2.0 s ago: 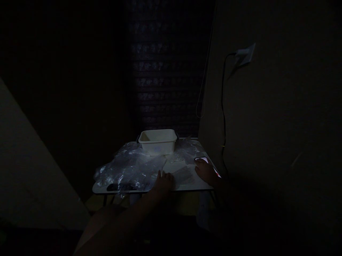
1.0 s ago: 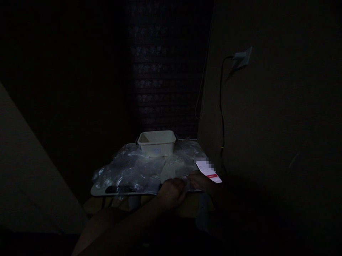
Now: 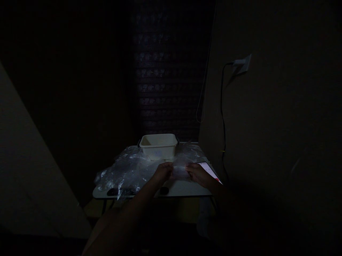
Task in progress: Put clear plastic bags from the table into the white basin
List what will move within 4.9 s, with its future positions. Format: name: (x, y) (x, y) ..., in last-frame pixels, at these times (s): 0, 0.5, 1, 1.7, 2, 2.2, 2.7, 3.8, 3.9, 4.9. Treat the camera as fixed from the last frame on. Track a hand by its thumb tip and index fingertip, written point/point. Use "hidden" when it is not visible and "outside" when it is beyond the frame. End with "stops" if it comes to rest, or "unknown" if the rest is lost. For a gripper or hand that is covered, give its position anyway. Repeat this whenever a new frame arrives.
clear plastic bag: (180, 172) (181, 173) (183, 180) (181, 185) (181, 185) stops
left hand: (174, 169)/(176, 167) (172, 168)/(174, 170) (175, 179)/(177, 181) (182, 203)/(180, 179) (183, 198)/(179, 179) (182, 194)/(179, 179) unknown
right hand: (185, 169)/(184, 168) (190, 169)/(184, 166) (192, 172)/(189, 172) (181, 202)/(178, 178) (182, 202)/(178, 178) (182, 202)/(179, 178) (182, 202)/(178, 178) (189, 201)/(182, 172) (190, 200)/(183, 171) (189, 195)/(182, 176)

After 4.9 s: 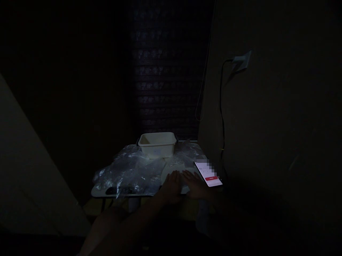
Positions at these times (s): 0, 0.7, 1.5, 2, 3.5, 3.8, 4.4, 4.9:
left hand: (184, 198)/(181, 175) (182, 191)/(180, 176) (183, 193)/(180, 177) (183, 193)/(180, 178) (183, 193)/(180, 178) (182, 191)/(180, 178) (180, 198)/(179, 177) (178, 191)/(179, 189)
right hand: (188, 193)/(180, 175) (181, 198)/(178, 176) (181, 197)/(179, 177) (182, 197)/(179, 177) (182, 196)/(179, 177) (182, 194)/(179, 177) (186, 201)/(182, 172) (193, 202)/(184, 173)

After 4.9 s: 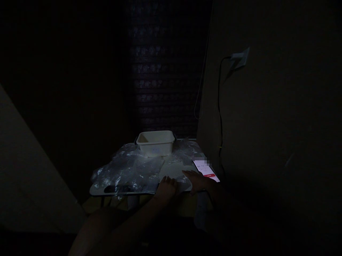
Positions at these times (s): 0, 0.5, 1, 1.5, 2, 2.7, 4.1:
clear plastic bag: (182, 182) (173, 165) (171, 161) (171, 158) (172, 156) (173, 159) (168, 163)
left hand: (176, 189)/(177, 186) (169, 160)/(170, 166) (170, 163)/(168, 166) (165, 161)/(165, 161) (170, 165)/(168, 166) (173, 166)/(172, 171) (163, 162)/(161, 158)
right hand: (191, 199)/(182, 171) (178, 166)/(175, 164) (174, 163)/(174, 164) (176, 161)/(177, 163) (177, 161)/(177, 162) (179, 158)/(179, 161) (175, 161)/(174, 161)

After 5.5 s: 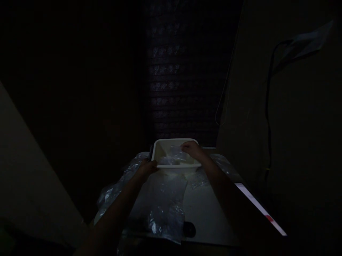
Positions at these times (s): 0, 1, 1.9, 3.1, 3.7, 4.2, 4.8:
clear plastic bag: (177, 153) (168, 162) hidden hidden hidden hidden hidden
left hand: (156, 163)/(155, 160) (155, 167)/(153, 161) (148, 157)/(145, 154) (171, 179)/(171, 170) (198, 175)/(196, 176) (187, 172)/(188, 175) (187, 168)/(182, 176)
right hand: (182, 149)/(179, 150) (170, 154)/(170, 157) (191, 150)/(189, 151) (219, 180)/(217, 181) (208, 177)/(207, 178) (213, 172)/(212, 177) (216, 165)/(217, 175)

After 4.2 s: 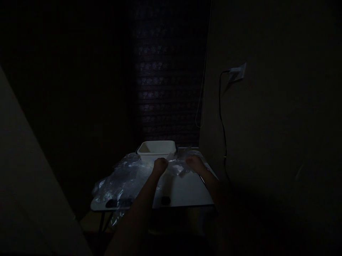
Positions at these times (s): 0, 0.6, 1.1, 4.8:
clear plastic bag: (177, 165) (177, 163) (177, 164) (183, 182)
left hand: (167, 163)/(168, 165) (166, 159)/(162, 165) (167, 156)/(165, 161) (169, 177)/(170, 180)
right hand: (186, 161)/(185, 165) (187, 155)/(188, 162) (184, 159)/(185, 158) (193, 179)/(190, 175)

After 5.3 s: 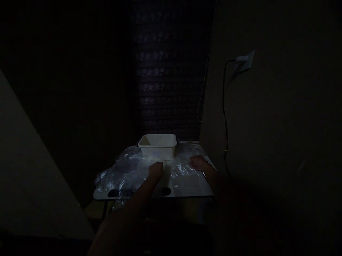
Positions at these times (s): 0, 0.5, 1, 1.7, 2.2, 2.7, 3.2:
left hand: (162, 170)/(163, 169) (173, 175)/(175, 173) (163, 171)/(168, 172) (165, 173)/(164, 173) (165, 179)/(166, 172) (161, 176)/(161, 175) (160, 170)/(162, 171)
right hand: (191, 160)/(189, 161) (188, 170)/(189, 171) (186, 173)/(187, 174) (186, 171)/(188, 173) (179, 159)/(178, 164) (179, 158)/(176, 158) (185, 175)/(186, 178)

